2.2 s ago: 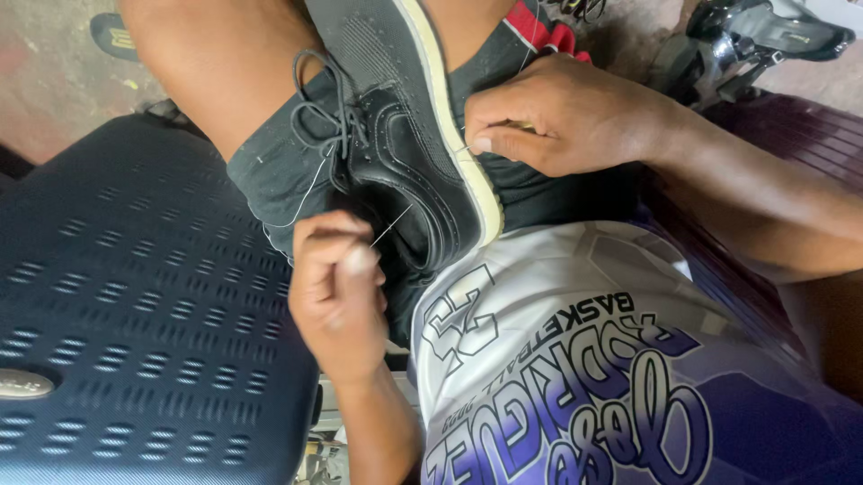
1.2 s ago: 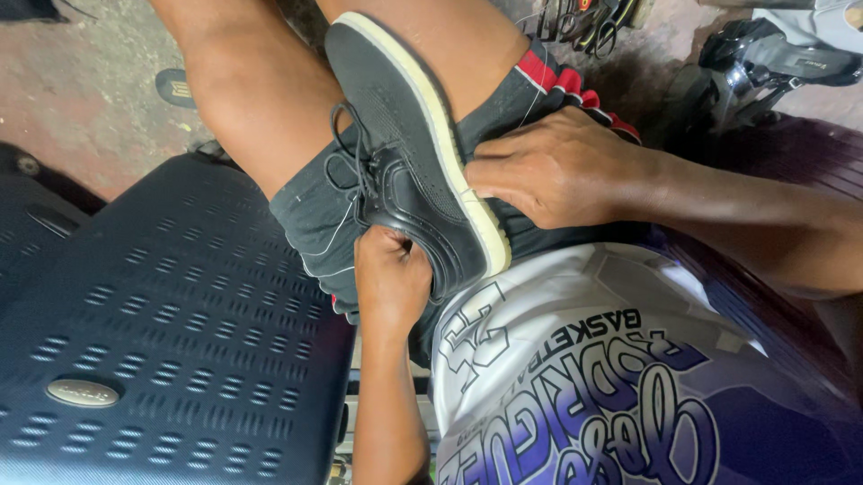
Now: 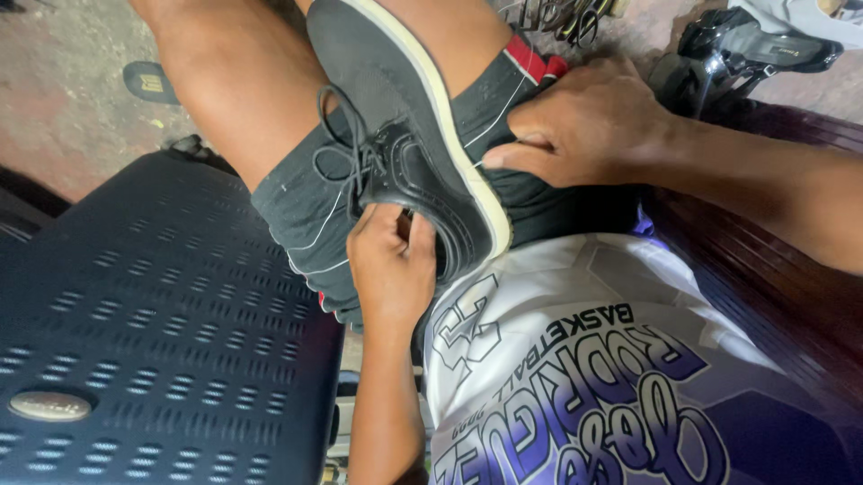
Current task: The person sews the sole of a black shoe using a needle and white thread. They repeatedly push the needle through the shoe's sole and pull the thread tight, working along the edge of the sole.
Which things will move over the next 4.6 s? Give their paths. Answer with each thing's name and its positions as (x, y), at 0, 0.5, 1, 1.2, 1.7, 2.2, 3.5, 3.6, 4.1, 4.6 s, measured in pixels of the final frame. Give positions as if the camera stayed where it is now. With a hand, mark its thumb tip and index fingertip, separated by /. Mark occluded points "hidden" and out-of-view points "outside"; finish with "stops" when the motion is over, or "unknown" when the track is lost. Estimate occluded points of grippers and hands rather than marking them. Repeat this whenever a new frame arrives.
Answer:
black shoe with cream sole: (409, 141) (413, 128) (426, 110) (432, 104) (421, 104) (410, 105) (410, 149) (407, 148) (410, 150) (418, 151)
wooden-handled sewing needle (awl): (510, 148) (557, 136) (547, 132) (542, 131) (575, 150) hidden (496, 175) (493, 174) (490, 164) (494, 154)
white thread: (479, 164) (504, 147) (506, 176) (510, 126) (521, 181) (514, 128) (329, 235) (327, 235) (388, 242) (337, 245)
left hand: (424, 213)/(417, 208) (464, 228)/(449, 208) (493, 174)/(487, 167) (472, 183)/(468, 151) (487, 207)/(486, 115) (508, 218)/(446, 97) (414, 232)/(401, 256) (393, 242)/(383, 274) (355, 281)/(345, 275) (433, 221)/(417, 240)
right hand: (498, 170)/(564, 150) (547, 150)/(614, 137) (525, 183)/(550, 167) (506, 177)/(491, 103) (543, 196)/(544, 190) (539, 125)/(545, 116) (460, 242)/(449, 164) (455, 238)/(449, 162) (462, 231)/(461, 159) (509, 224)/(474, 108)

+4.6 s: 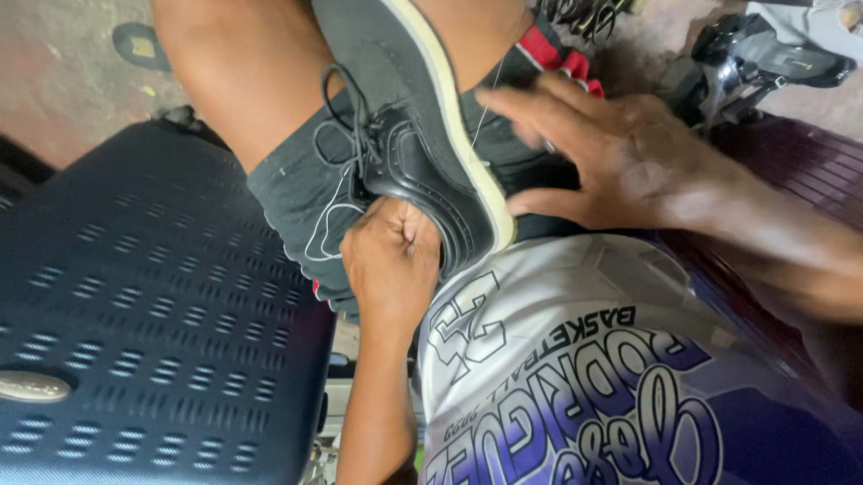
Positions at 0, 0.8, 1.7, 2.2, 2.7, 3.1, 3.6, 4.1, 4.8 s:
wooden-handled sewing needle (awl): (494, 141) (503, 119) (494, 165) (490, 187) (473, 178) (497, 168) (528, 156) (521, 152) (498, 151)
white thread: (328, 229) (330, 223) (497, 121) (497, 110) (481, 99) (486, 88) (494, 109) (501, 85) (333, 221)
left hand: (428, 209)/(411, 227) (430, 211)/(423, 215) (444, 193)/(437, 193) (433, 227)/(436, 221) (438, 223)/(435, 223) (446, 203)/(444, 205) (437, 222)/(439, 217) (443, 213)/(436, 229) (418, 230)/(411, 225)
right hand: (507, 215)/(476, 91) (466, 144)/(478, 158) (536, 76)/(516, 86) (519, 185)/(481, 172) (512, 185)/(481, 165) (519, 185)/(490, 165) (507, 168)/(488, 167) (490, 162)/(482, 164) (477, 165)/(484, 156)

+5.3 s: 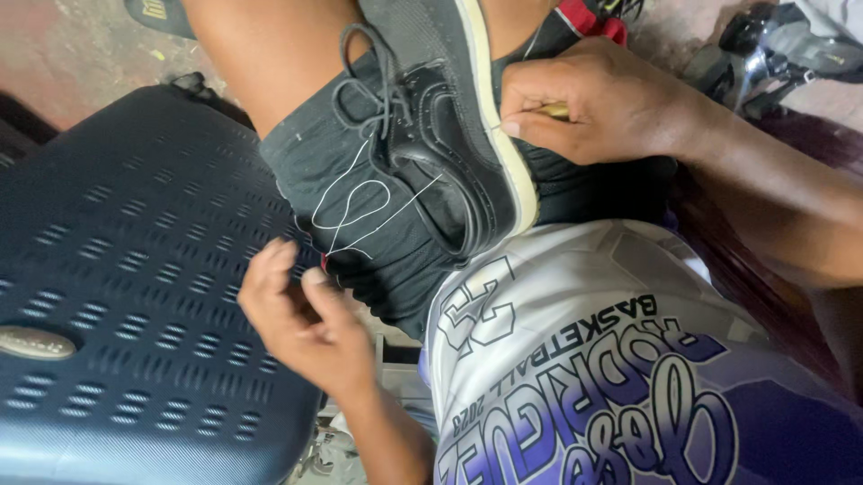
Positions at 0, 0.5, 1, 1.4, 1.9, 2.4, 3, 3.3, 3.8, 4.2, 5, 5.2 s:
black shoe with cream sole: (448, 115) (441, 114) (443, 100) (441, 92) (436, 97) (436, 97) (441, 90) (441, 65) (467, 37) (460, 26) (446, 40) (450, 37)
wooden-handled sewing needle (awl): (542, 110) (551, 109) (505, 123) (502, 126) hidden hidden hidden (599, 98) (595, 102) (592, 105) hidden hidden
white thread: (364, 216) (338, 204) (344, 189) (344, 184) (337, 183) (334, 185) (522, 97) (520, 100) (528, 110) (541, 115) (548, 74) (534, 66)
left hand: (314, 270)/(295, 249) (438, 190)/(430, 189) (410, 177)/(428, 203) (434, 170)/(448, 170) (419, 181)/(423, 192) (436, 171)/(431, 186) (437, 167)/(436, 159) (486, 163)/(476, 138) (509, 110)/(510, 106) (494, 121)/(494, 53) (536, 167)/(502, 7) (542, 157)/outside
right hand: (510, 128)/(521, 123) (516, 129)/(510, 124) (515, 133)/(510, 119) (525, 139)/(515, 121) (507, 141)/(513, 117) (494, 142)/(544, 117) (558, 93)/(642, 87) (554, 110)/(625, 101) (550, 143)/(565, 107) (557, 143)/(556, 126) (598, 69)/(613, 55) (604, 91)/(607, 74)

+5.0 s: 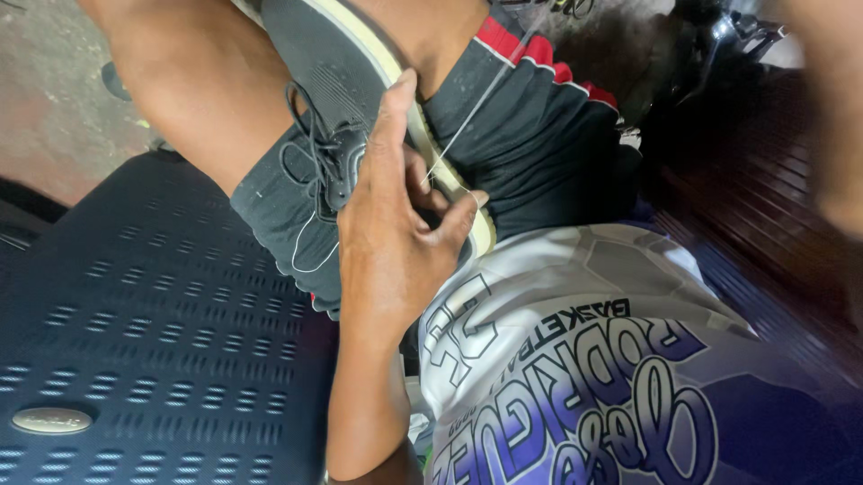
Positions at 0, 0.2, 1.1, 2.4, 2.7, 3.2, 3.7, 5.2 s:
black shoe with cream sole: (357, 110) (357, 112) (382, 158) (391, 155) (384, 149) (380, 145) (381, 153) (375, 134)
wooden-handled sewing needle (awl): hidden hidden (488, 133) (475, 139) (463, 142) (467, 145) (464, 147) (463, 99)
white thread: (472, 115) (454, 112) (348, 246) (369, 242) (373, 233) (332, 261) (319, 280) (305, 227)
left hand: (478, 204)/(398, 76) (477, 196)/(395, 68) (326, 271)/(314, 250) (336, 276)/(347, 283) (355, 250)/(357, 245) (283, 304)/(287, 348) (272, 302)/(266, 302) (398, 222)/(396, 209)
right hand: (527, 96)/(540, 79) (536, 117)/(538, 99) (480, 167)/(446, 123) (449, 200)/(425, 131) (433, 215)/(415, 133) (432, 208)/(423, 132) (435, 209)/(422, 133) (425, 130)/(437, 141)

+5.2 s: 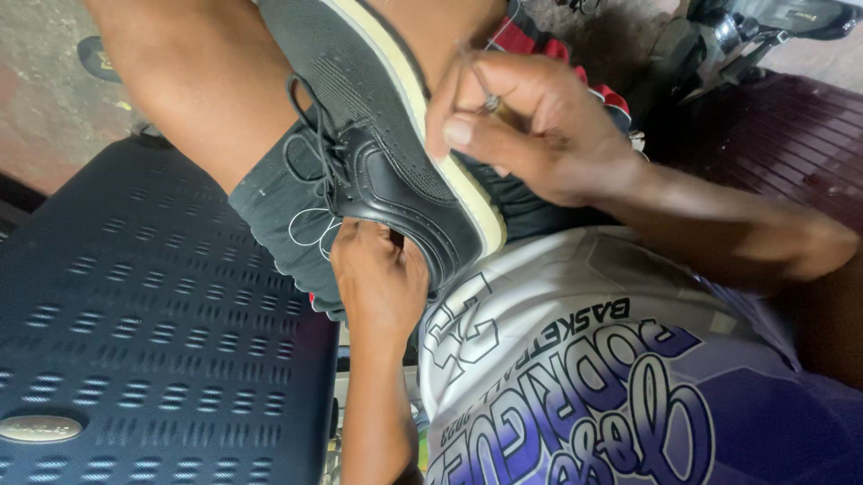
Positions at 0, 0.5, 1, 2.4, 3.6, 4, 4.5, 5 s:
black shoe with cream sole: (391, 135) (380, 136) (383, 139) (380, 169) (386, 160) (386, 162) (390, 170) (416, 156)
wooden-handled sewing needle (awl): (491, 104) (442, 108) (455, 137) (447, 202) (496, 155) (467, 169) (471, 162) (508, 133)
white thread: (314, 229) (307, 230) (308, 239) (304, 250) (308, 239) (311, 238) (309, 241) (346, 254)
left hand: (407, 225)/(405, 212) (403, 223)/(400, 227) (435, 205)/(419, 199) (417, 247)/(417, 253) (420, 227)/(411, 247) (415, 227)/(414, 233) (389, 259)/(383, 252) (328, 304)/(293, 268)
right hand: (451, 134)/(461, 145) (398, 128)/(436, 145) (438, 107)/(430, 131) (496, 218)/(458, 193) (469, 172)/(453, 177) (449, 180)/(456, 174) (449, 177)/(458, 166) (479, 155)/(485, 152)

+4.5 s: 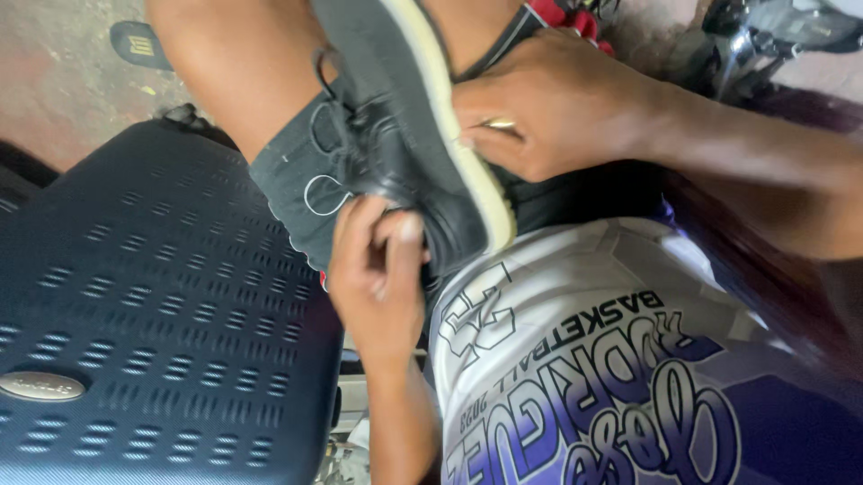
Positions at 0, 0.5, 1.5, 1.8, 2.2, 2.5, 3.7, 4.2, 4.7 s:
black shoe with cream sole: (411, 128) (437, 121) (446, 117) (446, 122) (441, 115) (429, 112) (417, 103) (410, 104) (409, 104)
wooden-handled sewing needle (awl): (494, 124) (532, 99) (511, 96) (513, 97) (541, 80) (530, 87) hidden (493, 104) (542, 70)
white thread: (325, 195) (361, 212) (337, 225) (330, 225) (408, 203) (416, 202) (320, 216) (310, 223) (482, 100)
left hand: (405, 220)/(398, 215) (339, 265)/(307, 220) (293, 259)/(291, 267) (287, 276)/(254, 260) (381, 230)/(375, 231) (378, 216)/(400, 214) (416, 178)/(412, 196) (416, 179)/(415, 188) (405, 173)/(403, 163)
right hand: (470, 139)/(480, 128) (501, 122)/(507, 119) (507, 109)/(517, 110) (505, 106)/(517, 109) (507, 112)/(502, 108) (496, 118)/(491, 107) (473, 149)/(489, 113) (477, 145)/(534, 99) (517, 96)/(590, 74)

